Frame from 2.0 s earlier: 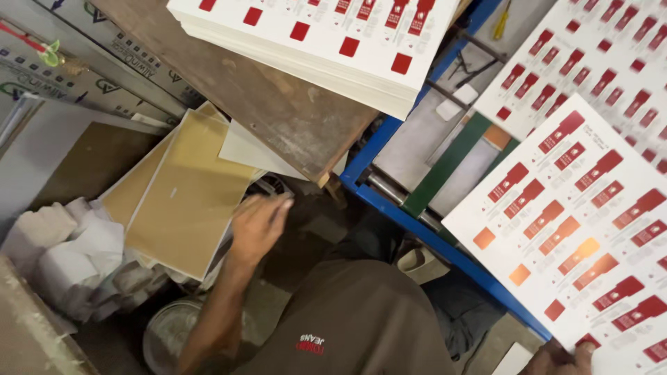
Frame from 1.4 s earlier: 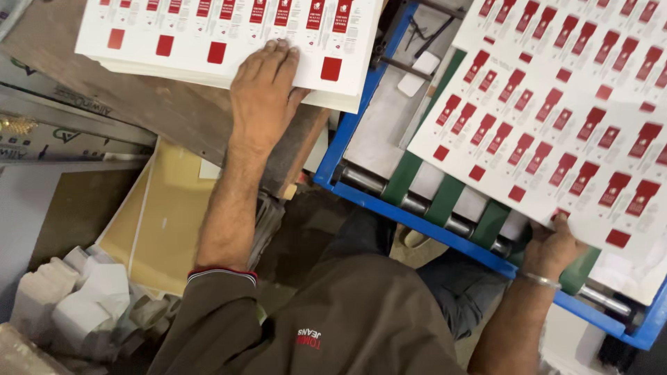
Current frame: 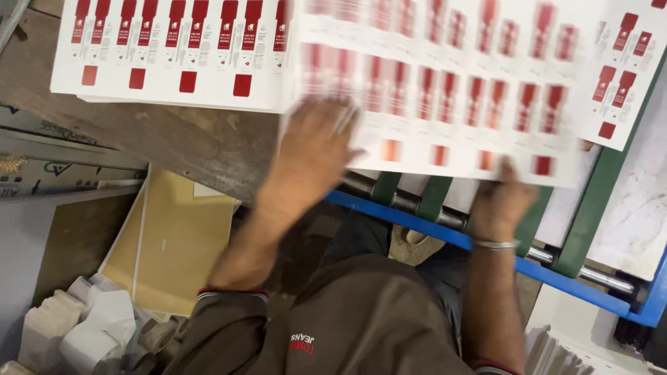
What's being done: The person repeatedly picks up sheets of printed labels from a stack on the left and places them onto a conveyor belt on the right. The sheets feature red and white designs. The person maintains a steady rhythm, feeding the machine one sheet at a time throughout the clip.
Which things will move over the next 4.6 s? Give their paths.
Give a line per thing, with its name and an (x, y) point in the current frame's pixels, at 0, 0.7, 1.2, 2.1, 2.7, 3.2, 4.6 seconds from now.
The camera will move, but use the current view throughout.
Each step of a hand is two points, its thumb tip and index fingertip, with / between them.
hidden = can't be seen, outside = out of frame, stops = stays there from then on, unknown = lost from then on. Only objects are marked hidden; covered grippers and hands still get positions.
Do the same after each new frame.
red and white label sheet: (432, 83) (519, 127) (526, 19) (526, 19) (526, 19) (526, 19) hidden
red and white label sheet: (172, 36) (200, 39) (194, 52) (510, 104) (508, 129) outside outside
red and white label sheet: hidden hidden hidden (196, 46) (206, 44) (202, 50) (510, 81)
left hand: (360, 151)/(353, 113) (287, 108)/(291, 83) (264, 110)/(272, 84) (286, 96)/(276, 63) (279, 111)/(279, 89) (283, 124)/(279, 92) (315, 132)/(307, 93)
right hand: (504, 160)/(525, 142) (564, 198)/(577, 184) (557, 199)/(544, 196) (584, 189)/(602, 179) (572, 212)/(585, 196) (575, 206)/(561, 206) (563, 165)/(586, 155)

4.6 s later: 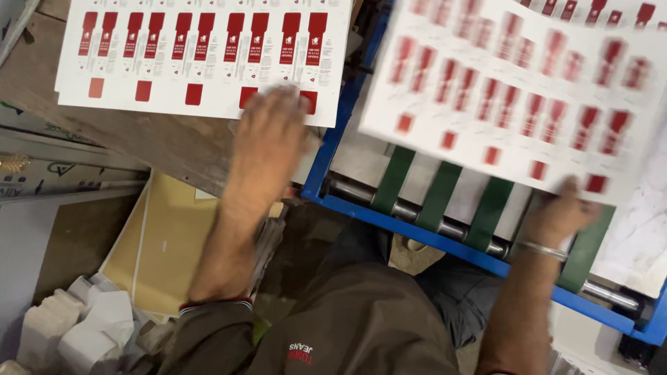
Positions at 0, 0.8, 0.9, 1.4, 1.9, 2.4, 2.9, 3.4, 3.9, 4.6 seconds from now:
red and white label sheet: (516, 89) (525, 119) (527, 112) (538, 86) (544, 41) (544, 41) (544, 41) (544, 41) hidden hidden
red and white label sheet: (198, 36) (202, 50) (204, 51) (204, 53) (294, 82) (543, 118) (520, 118) (526, 24) stops
red and white label sheet: hidden hidden hidden hidden (104, 57) (203, 43) (199, 52) (247, 56) (487, 95) (515, 147)
red and white label sheet: hidden hidden hidden hidden hidden hidden hidden (83, 62) (83, 62) (202, 58)
left hand: (318, 142)/(310, 103) (275, 129)/(277, 95) (272, 127)/(277, 97) (274, 140)/(278, 103) (371, 177)/(380, 144) (297, 124)/(291, 90) (288, 131)/(288, 108) (295, 137)/(297, 107) (327, 151)/(318, 111) (294, 128)/(290, 100)
right hand: (570, 176)/(593, 166) (580, 197)/(570, 189) (578, 201)/(566, 197) (503, 160)/(536, 141) (428, 198)/(422, 160) (593, 196)/(605, 192) (587, 196)/(595, 181) (498, 189)/(497, 173) (540, 180)/(554, 164) (560, 221)/(569, 214)

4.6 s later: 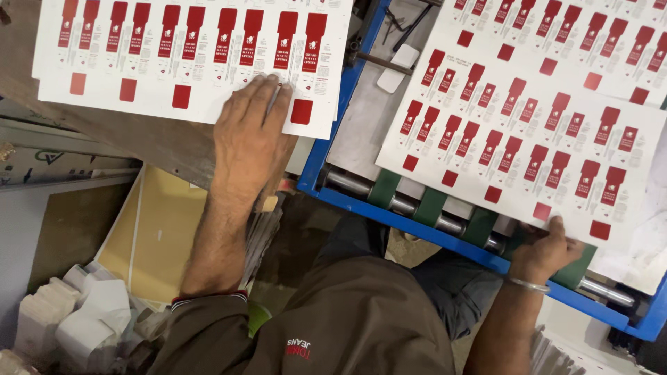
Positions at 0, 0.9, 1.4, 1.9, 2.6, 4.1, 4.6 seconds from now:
red and white label sheet: (519, 141) (558, 20) (558, 20) (558, 20) (558, 20) hidden hidden
red and white label sheet: (190, 44) (311, 86) (531, 117) (519, 154) (531, 108) (565, 11) (565, 11)
red and white label sheet: hidden (99, 47) (192, 35) (199, 41) (192, 42) (546, 137) (526, 126)
left hand: (290, 119)/(285, 90) (391, 187)/(402, 151) (301, 117)/(299, 82) (289, 118)/(288, 92) (290, 126)/(286, 94) (294, 113)/(287, 88) (284, 125)/(282, 86)
right hand: (560, 215)/(570, 208) (422, 190)/(421, 162) (583, 209)/(600, 194) (571, 238)/(587, 234) (586, 203)/(578, 193) (575, 206)/(587, 199) (564, 196)/(563, 186)

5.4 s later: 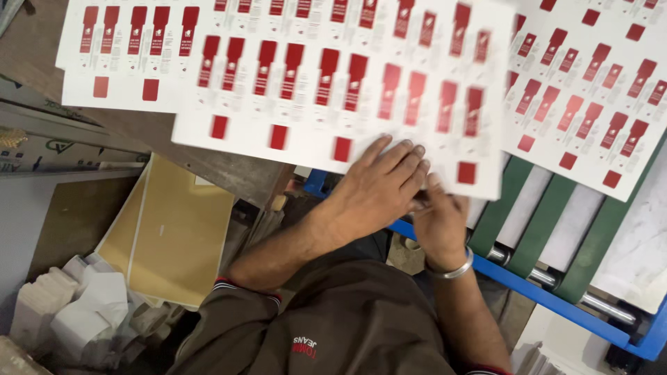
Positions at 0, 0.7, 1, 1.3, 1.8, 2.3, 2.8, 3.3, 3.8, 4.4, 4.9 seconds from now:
red and white label sheet: (344, 83) (532, 167) (525, 158) (530, 137) (577, 45) (577, 45) (577, 45) (577, 45) (577, 45) hidden hidden
red and white label sheet: (125, 44) (219, 36) (212, 37) (208, 37) (298, 74) (516, 125) (530, 173) (529, 145) (570, 50) stops
red and white label sheet: hidden hidden hidden hidden (89, 31) (89, 31) (205, 30) (210, 42) (302, 73) (542, 143) (519, 176)
red and white label sheet: hidden hidden hidden hidden hidden hidden hidden hidden (95, 31) (204, 31) (205, 34)
left hand: (408, 193)/(414, 151) (311, 110)/(301, 83) (312, 112)/(293, 84) (288, 103)/(290, 84) (369, 166)/(377, 132) (310, 96)/(291, 42) (290, 91)/(282, 78) (298, 125)/(293, 100) (351, 161)/(364, 129) (311, 115)/(307, 79) (302, 108)/(303, 91)
right hand: (440, 179)/(445, 153) (571, 245)/(578, 249) (566, 235)/(577, 224) (565, 219)/(563, 206) (448, 201)/(441, 174) (575, 209)/(597, 198) (573, 246)/(586, 250) (566, 221)/(562, 207) (467, 203)/(461, 179) (571, 222)/(588, 218) (550, 247)/(566, 237)

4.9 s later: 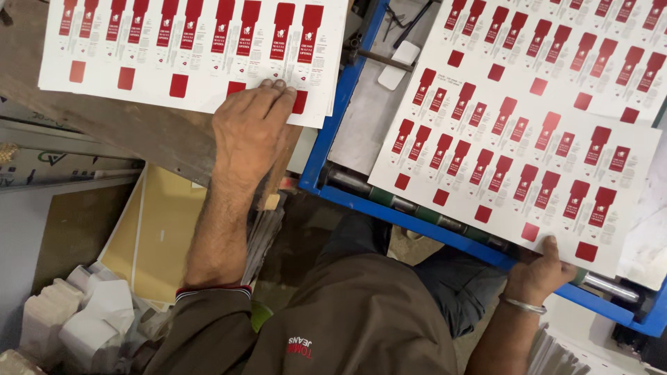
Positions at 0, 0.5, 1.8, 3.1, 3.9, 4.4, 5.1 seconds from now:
red and white label sheet: (516, 167) (518, 132) (571, 25) (571, 25) hidden hidden hidden
red and white label sheet: (190, 36) (185, 36) (569, 141) (559, 17) stops
red and white label sheet: hidden hidden (199, 21) (191, 29) (521, 113) (515, 162) (577, 21)
left hand: (290, 107)/(290, 89) (288, 119)/(285, 91) (296, 109)/(290, 69) (257, 98)/(257, 69) (293, 116)/(286, 74) (282, 109)/(283, 86) (260, 104)/(256, 75)
right hand: (551, 237)/(567, 227) (566, 218)/(551, 208) (591, 213)/(605, 215) (547, 204)/(540, 197) (571, 198)/(593, 182) (558, 234)/(570, 227) (552, 220)/(544, 215)

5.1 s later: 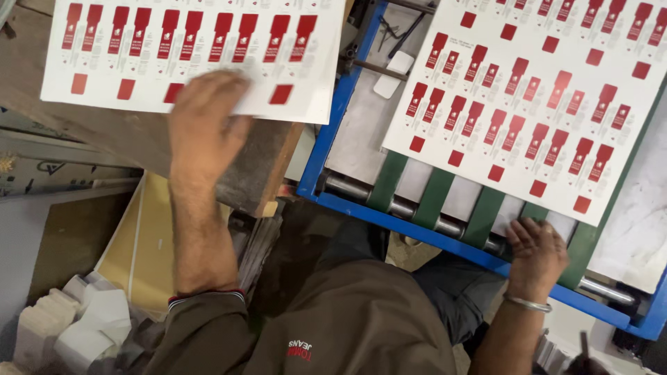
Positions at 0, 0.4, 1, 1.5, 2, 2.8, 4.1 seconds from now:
red and white label sheet: (190, 36) (245, 48) (526, 122) (515, 160) (557, 23) stops
red and white label sheet: hidden (80, 35) (191, 36) (191, 41) (185, 34) (508, 117) (518, 125)
left hand: (261, 113)/(257, 85) (295, 126)/(304, 92) (286, 113)/(284, 79) (277, 114)/(280, 92) (251, 110)/(251, 79) (315, 132)/(300, 92) (274, 119)/(275, 87)
right hand: (549, 225)/(541, 219) (458, 191)/(454, 171) (562, 200)/(575, 193) (555, 228)/(567, 218) (556, 224)/(547, 216) (546, 200)/(561, 187) (534, 219)/(522, 213)

